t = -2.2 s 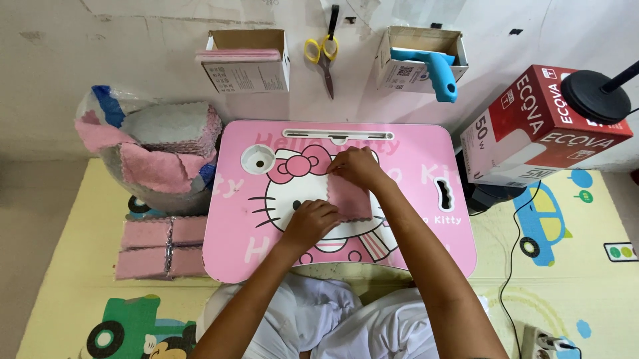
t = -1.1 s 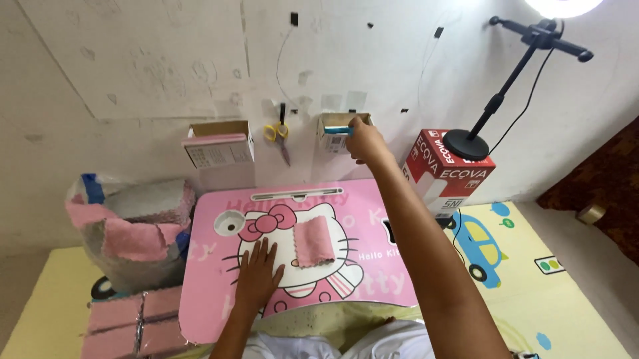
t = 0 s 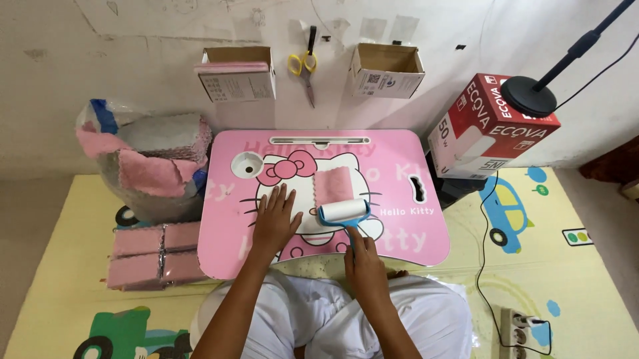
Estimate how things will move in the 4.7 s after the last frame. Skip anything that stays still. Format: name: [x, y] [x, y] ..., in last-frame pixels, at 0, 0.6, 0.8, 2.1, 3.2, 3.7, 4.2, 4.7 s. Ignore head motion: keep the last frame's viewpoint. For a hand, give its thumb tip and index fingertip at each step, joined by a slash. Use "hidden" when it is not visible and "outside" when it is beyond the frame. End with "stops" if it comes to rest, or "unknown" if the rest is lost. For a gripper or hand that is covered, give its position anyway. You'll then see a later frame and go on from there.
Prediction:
blue lint roller: [346, 218] [338, 181] [337, 177] [346, 215] [348, 225] [402, 104] [398, 51] [389, 68]
right hand: [349, 250]/[348, 228] [340, 202]/[338, 186] [339, 198]/[337, 183] [350, 245]/[349, 223] [351, 257]/[351, 235] [410, 140]/[413, 118] [415, 52]/[409, 44] [388, 67]/[395, 63]

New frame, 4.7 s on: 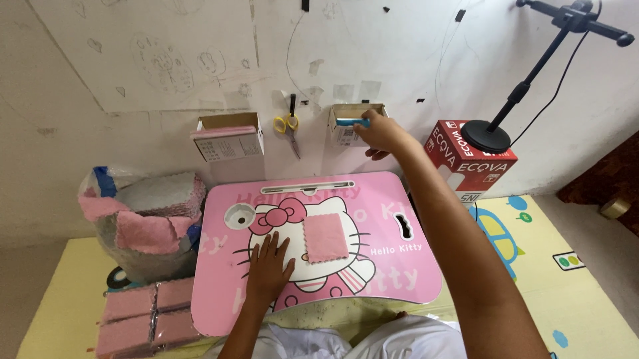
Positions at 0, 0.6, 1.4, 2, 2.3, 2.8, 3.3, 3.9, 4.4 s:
left hand: [292, 260]/[287, 239] [301, 260]/[304, 244] [311, 265]/[316, 256] [313, 256]/[314, 253] [312, 239]/[313, 236] [309, 228]/[309, 214] [308, 229]/[311, 223] [286, 241]/[282, 225] [285, 245]/[280, 226]
right hand: [356, 124]/[362, 119] [362, 243]/[357, 231] [349, 253]/[348, 253] [348, 258]/[343, 247] [343, 235]/[345, 230] [340, 227]/[343, 218] [340, 226]/[342, 224] [404, 131]/[407, 125] [369, 129]/[362, 119]

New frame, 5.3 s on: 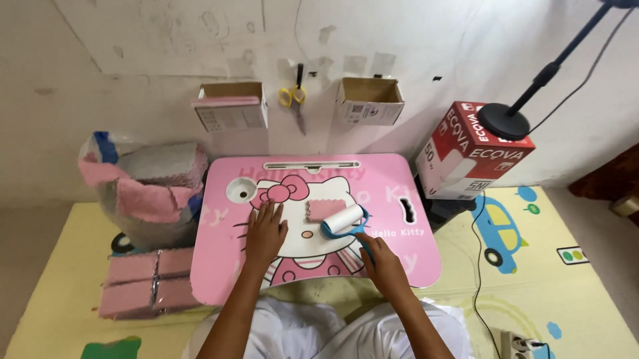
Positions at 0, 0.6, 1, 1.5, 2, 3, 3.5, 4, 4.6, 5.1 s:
blue lint roller: [348, 227] [326, 203] [338, 221] [327, 203] [340, 223] [336, 218] [333, 201] [392, 91] [374, 99] [366, 102]
right hand: [362, 251]/[357, 234] [338, 221]/[331, 209] [353, 243]/[346, 228] [338, 223]/[332, 209] [346, 249]/[344, 232] [340, 242]/[338, 226] [337, 222]/[337, 208] [395, 120]/[396, 97] [382, 105]/[376, 98] [357, 74]/[370, 55]

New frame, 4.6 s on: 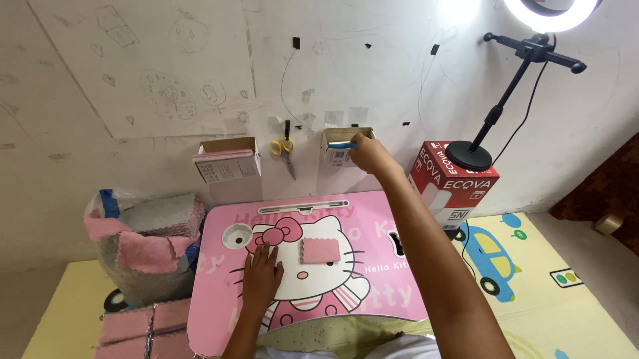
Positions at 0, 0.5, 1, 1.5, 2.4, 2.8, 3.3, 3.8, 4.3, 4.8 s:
small clear plastic bag: hidden hidden hidden hidden [205, 133] [209, 117] [265, 178] [291, 236] [306, 250] [307, 253]
left hand: [279, 264]/[275, 247] [280, 263]/[274, 246] [280, 262]/[273, 245] [278, 262]/[272, 245] [278, 263]/[272, 246] [278, 262]/[272, 245] [277, 263]/[274, 246] [259, 238]/[281, 234] [294, 253]/[295, 254] [301, 259]/[299, 260]
right hand: [357, 150]/[353, 144] [332, 126]/[342, 110] [232, 148]/[233, 140] [224, 152]/[226, 153] [225, 126]/[217, 121] [220, 127]/[221, 111] [282, 183]/[280, 150] [306, 238]/[307, 213] [328, 233]/[323, 225] [329, 261]/[322, 242]

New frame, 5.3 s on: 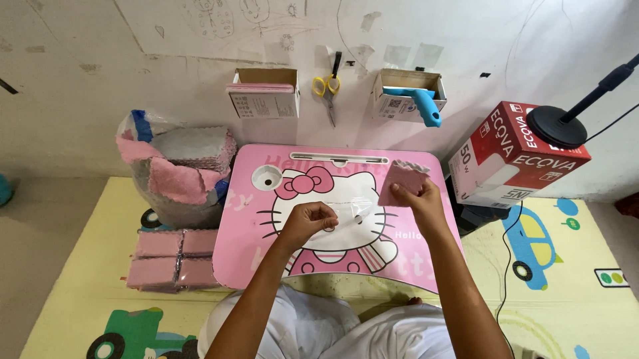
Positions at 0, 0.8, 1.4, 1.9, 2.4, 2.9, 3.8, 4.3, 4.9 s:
pink cloth with zigzag edges: [402, 184] [365, 201] [361, 216] [358, 221] [362, 226] [360, 230] [352, 236] [349, 241] [349, 249]
small clear plastic bag: [348, 214] [348, 221] [347, 223] [350, 222] [355, 223] [356, 227] [354, 231] [352, 237] [352, 245]
left hand: [340, 222]/[337, 219] [340, 221]/[339, 217] [336, 216]/[338, 215] [335, 217]/[336, 211] [342, 219]/[342, 211] [344, 217]/[345, 210] [351, 218]/[351, 209] [357, 219]/[360, 211] [360, 223]/[365, 217]
right hand: [392, 186]/[399, 178] [355, 209]/[359, 198] [350, 222]/[355, 220] [347, 227]/[352, 200] [350, 217]/[353, 218] [349, 222]/[347, 213] [357, 235]/[358, 221] [355, 238]/[354, 226] [352, 243]/[350, 215]

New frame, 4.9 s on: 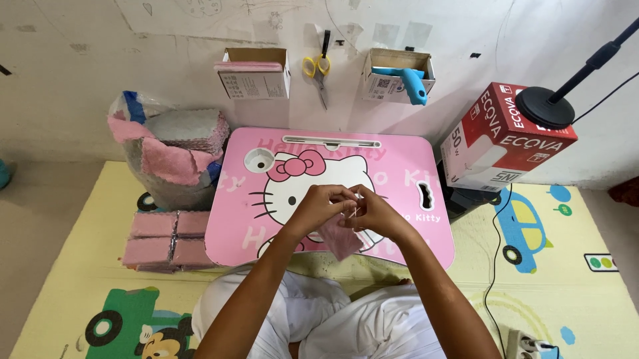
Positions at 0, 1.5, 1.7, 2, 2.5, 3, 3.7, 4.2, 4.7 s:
pink cloth with zigzag edges: [341, 232] [347, 221] [349, 218] [347, 217] [348, 219] [350, 220] [352, 213] [353, 198] [352, 200]
small clear plastic bag: [344, 227] [347, 206] [349, 204] [348, 204] [348, 215] [350, 218] [352, 213] [353, 198] [352, 200]
left hand: [352, 205]/[357, 200] [316, 182]/[324, 180] [333, 202]/[334, 197] [329, 199]/[333, 196] [332, 203]/[332, 198] [329, 206]/[330, 207] [338, 217]/[332, 199] [368, 225]/[359, 203] [336, 207]/[330, 191]
right hand: [344, 226]/[344, 199] [371, 201]/[368, 197] [373, 197]/[369, 193] [367, 200]/[362, 198] [368, 206]/[365, 200] [374, 213]/[370, 211] [367, 220]/[369, 196] [369, 208]/[370, 189] [374, 206]/[391, 185]

